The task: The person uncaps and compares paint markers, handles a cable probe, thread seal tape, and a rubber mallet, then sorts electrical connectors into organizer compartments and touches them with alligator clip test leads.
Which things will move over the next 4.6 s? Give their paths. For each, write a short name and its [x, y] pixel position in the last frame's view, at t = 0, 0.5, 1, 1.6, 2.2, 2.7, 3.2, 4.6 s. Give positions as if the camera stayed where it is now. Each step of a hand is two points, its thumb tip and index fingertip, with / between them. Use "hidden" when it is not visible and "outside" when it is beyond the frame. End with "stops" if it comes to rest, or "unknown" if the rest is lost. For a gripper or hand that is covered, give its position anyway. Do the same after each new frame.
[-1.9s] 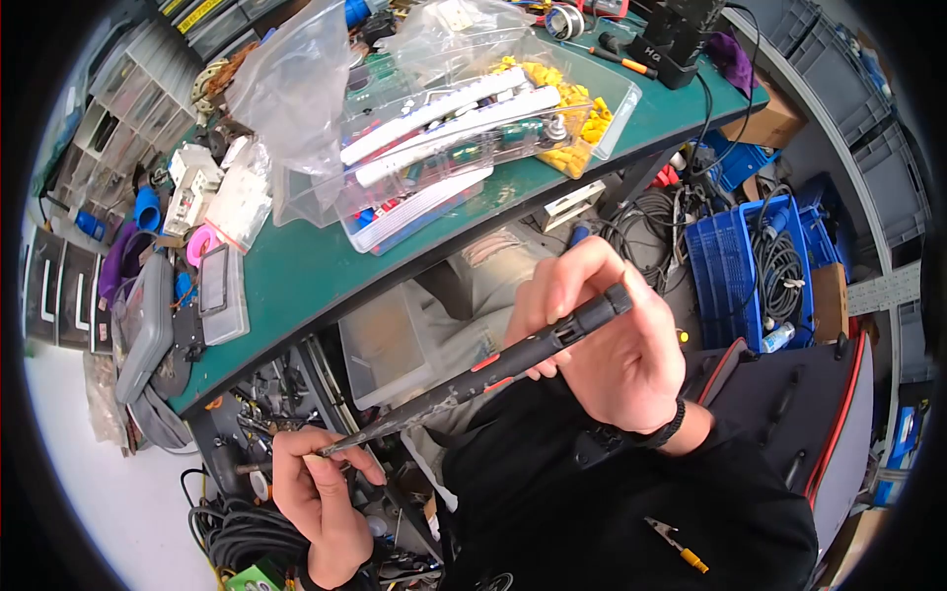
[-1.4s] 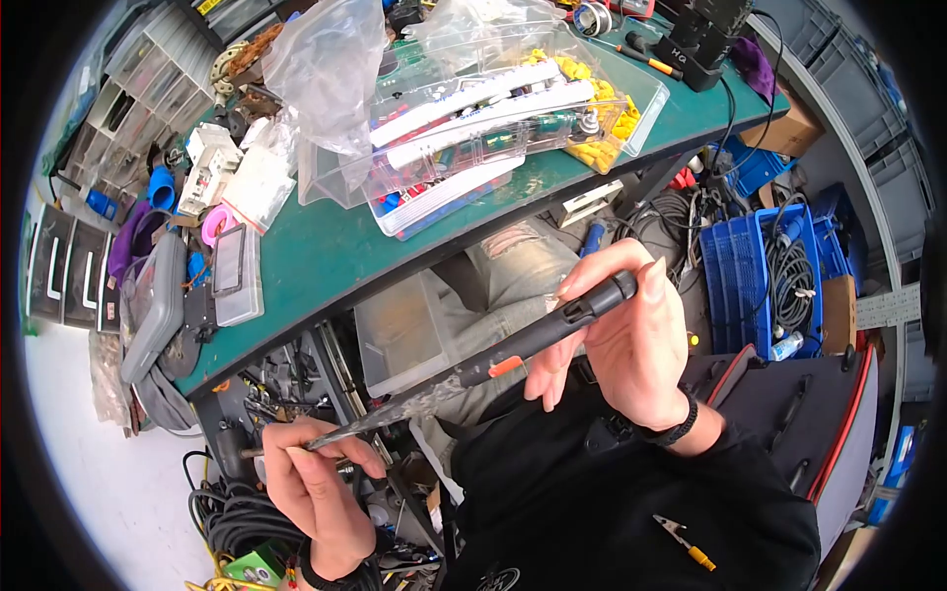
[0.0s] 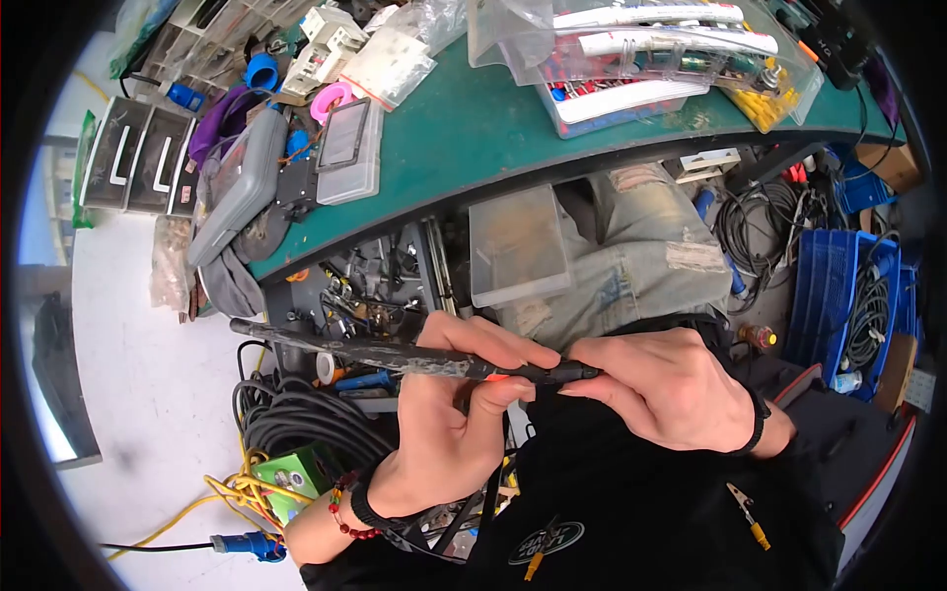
black antenna with orange band: [419, 361] [453, 322] [453, 328] [433, 302] [431, 320] [434, 322] [441, 333] [458, 328]
left hand: [520, 375]/[502, 359] [512, 367]/[516, 350] [522, 370]/[528, 350] [534, 372]/[519, 332] [538, 369]/[520, 333] [536, 377]/[524, 335] [547, 400]/[529, 347] [570, 433]/[544, 384]
right hand: [579, 401]/[582, 356] [576, 394]/[584, 364] [574, 399]/[589, 363] [582, 382]/[593, 352] [578, 387]/[592, 367] [578, 392]/[596, 360] [589, 396]/[576, 319] [570, 419]/[564, 382]

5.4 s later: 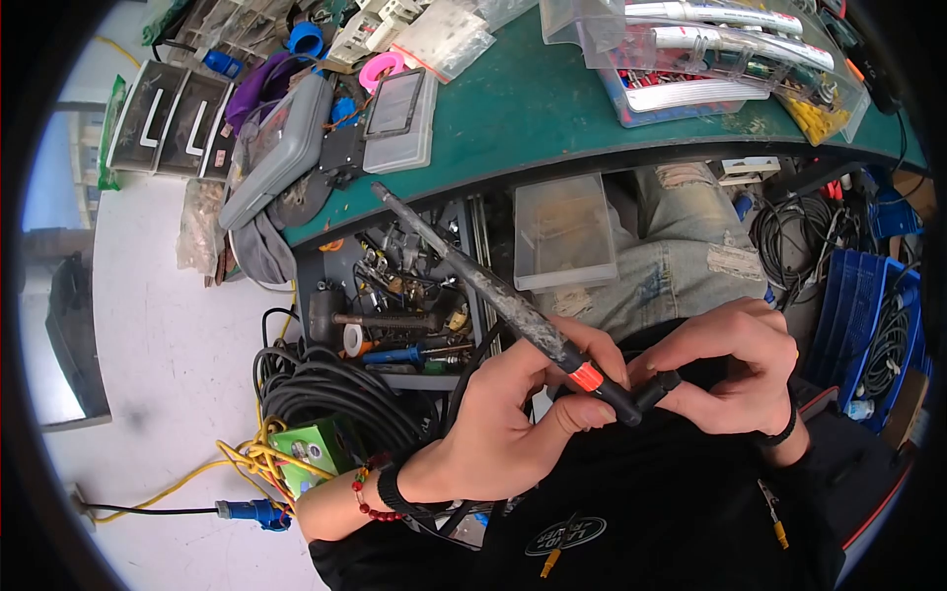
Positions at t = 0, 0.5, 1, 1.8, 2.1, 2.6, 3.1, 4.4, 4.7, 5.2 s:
black antenna with orange band: [512, 307] [520, 300] [510, 299] [533, 291] [503, 319] [492, 332] [487, 324] [468, 338] [481, 327] [490, 318]
left hand: [622, 419]/[605, 370] [615, 403]/[608, 363] [615, 398]/[612, 358] [610, 391]/[619, 338] [611, 416]/[607, 364] [591, 404]/[562, 348] [572, 380]/[539, 331] [566, 384]/[534, 336] [571, 372]/[546, 331] [577, 373]/[557, 333]
right hand: [646, 395]/[660, 360] [646, 419]/[656, 383] [643, 418]/[641, 388] [640, 413]/[643, 383] [644, 413]/[654, 383] [614, 415]/[634, 377] [590, 424]/[631, 388] [608, 410]/[636, 377] [607, 408]/[632, 374] [618, 409]/[636, 369]

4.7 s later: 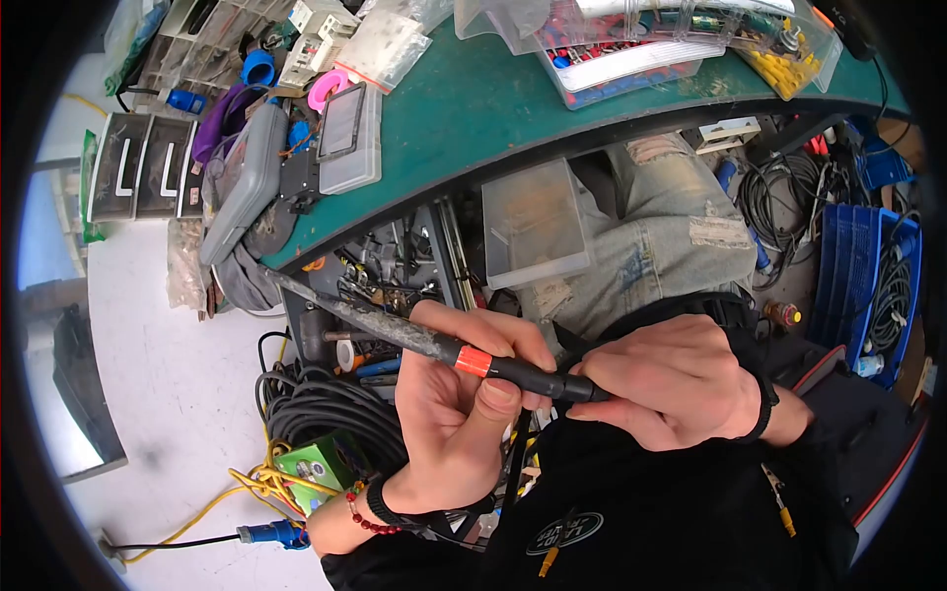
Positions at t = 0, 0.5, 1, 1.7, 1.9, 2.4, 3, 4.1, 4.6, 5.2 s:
black antenna with orange band: [429, 343] [438, 333] [455, 328] [480, 306] [477, 315] [476, 331] [521, 338] [541, 358] [551, 311] [615, 335]
left hand: [515, 385]/[492, 341] [523, 385]/[506, 342] [534, 395]/[522, 349] [571, 415]/[559, 391] [570, 404]/[566, 386] [558, 396]/[559, 383] [569, 394]/[549, 310] [369, 368]/[377, 328] [354, 285]/[349, 283] [575, 404]/[570, 346]
right hand: [577, 409]/[599, 374] [589, 409]/[601, 369] [599, 420]/[607, 374] [608, 432]/[610, 386] [611, 431]/[615, 383] [608, 424]/[620, 378] [590, 408]/[594, 367] [645, 376]/[656, 342] [670, 353]/[679, 288] [655, 373]/[664, 330]

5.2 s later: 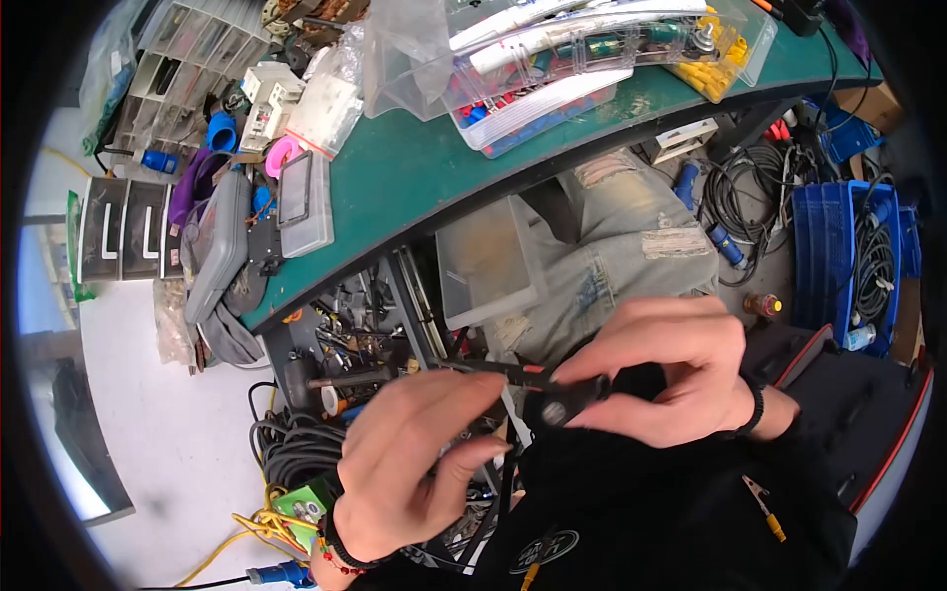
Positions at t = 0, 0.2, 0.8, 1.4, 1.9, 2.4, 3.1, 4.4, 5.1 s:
black antenna with orange band: [525, 374] [546, 420] [548, 432] [550, 416] [548, 439] [554, 418] [552, 435] [519, 407] outside
left hand: [502, 435]/[484, 387] [526, 450]/[506, 401] [506, 449]/[492, 421] [507, 434]/[490, 423] [489, 442]/[498, 435] [512, 438]/[499, 417] [463, 432]/[510, 476] [441, 390]/[414, 336] [481, 405]/[466, 346]
right hand: [573, 404]/[569, 366] [537, 439]/[540, 392] [530, 439]/[528, 409] [526, 419]/[520, 396] [530, 437]/[521, 415] [531, 423]/[526, 397] [519, 445]/[513, 415] [531, 453]/[499, 412] outside

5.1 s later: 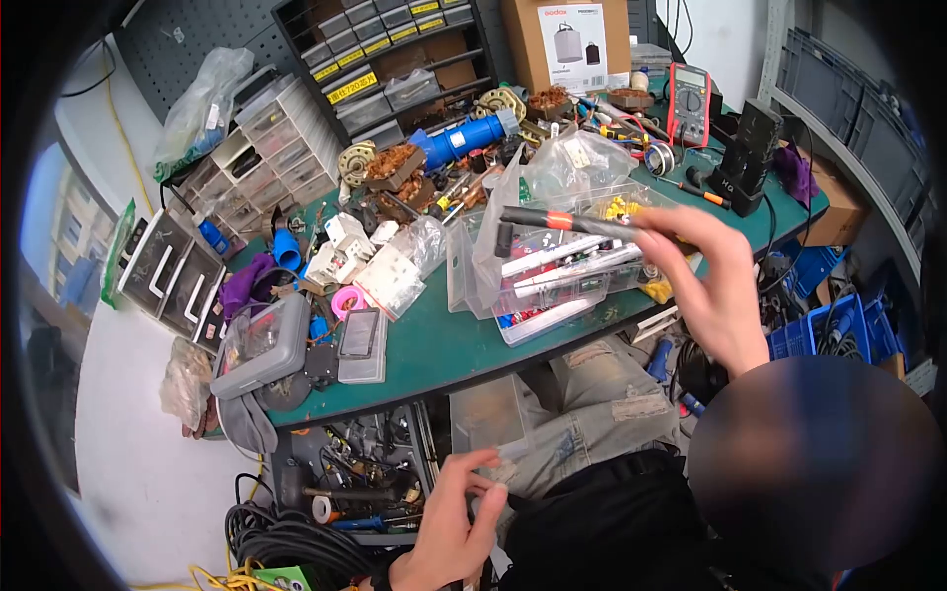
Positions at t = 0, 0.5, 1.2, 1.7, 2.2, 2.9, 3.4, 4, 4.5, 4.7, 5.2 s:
black antenna with orange band: [584, 225] [552, 251] [570, 250] stops
empty translucent plastic tray: [490, 418] [490, 418] [490, 418] [490, 418] [490, 418] [490, 418] [493, 420] [418, 347] [438, 322] stops
clear plastic bag: [491, 236] [491, 236] [491, 236] [491, 236] [515, 239] stops
left hand: [499, 488]/[491, 454] [523, 497]/[523, 473] [523, 493]/[507, 445] [502, 389]/[439, 282] [570, 303]/[549, 257] [468, 415]/[453, 415] [500, 468]/[499, 458] [424, 412]/[426, 406] [462, 370]/[456, 363] [453, 375]/[448, 368] [469, 307]/[441, 268]
right hand: [648, 242]/[643, 229] [598, 235]/[599, 227] [690, 253]/[691, 235] [689, 364]/[696, 352] [652, 397]/[654, 391] [608, 422]/[610, 417] [597, 433]/[599, 427] [605, 436]/[605, 431] [600, 434]/[602, 431] [592, 438]/[594, 435] [590, 443]/[591, 438]

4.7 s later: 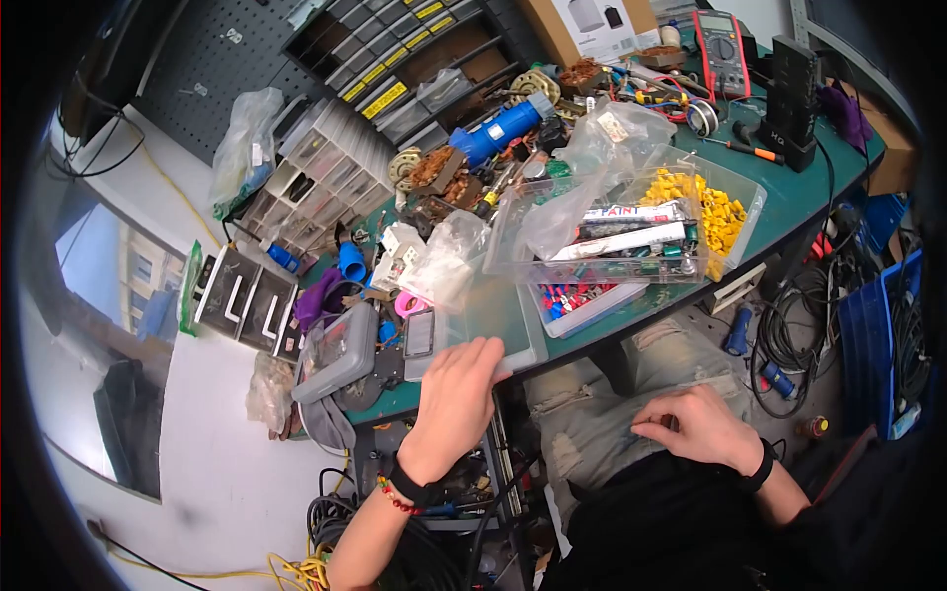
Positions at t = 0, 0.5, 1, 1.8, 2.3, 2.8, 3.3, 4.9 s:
black antenna with orange band: [614, 229] [614, 229] [616, 228] [357, 201] hidden hidden hidden hidden
clear plastic drawer of paint markers: [604, 239] [604, 239] [608, 238] [367, 198] [280, 226] [277, 207] [277, 198] [276, 170]
clear plastic bag: [555, 219] [555, 219] [556, 220] [324, 212] [262, 239] [264, 219] [262, 207] hidden
left hand: [501, 372]/[493, 366] [504, 308]/[475, 272] [516, 226]/[508, 247] [313, 273]/[327, 287] [265, 274]/[276, 284] [269, 246]/[273, 253] [266, 238]/[271, 246] [289, 167]/[285, 172]
right hand: [643, 430]/[647, 426] [641, 435]/[644, 429] [649, 435]/[651, 429] [667, 400]/[669, 395] [679, 361]/[682, 364] [693, 336]/[709, 343] [692, 331]/[709, 343] [712, 286]/[720, 284]

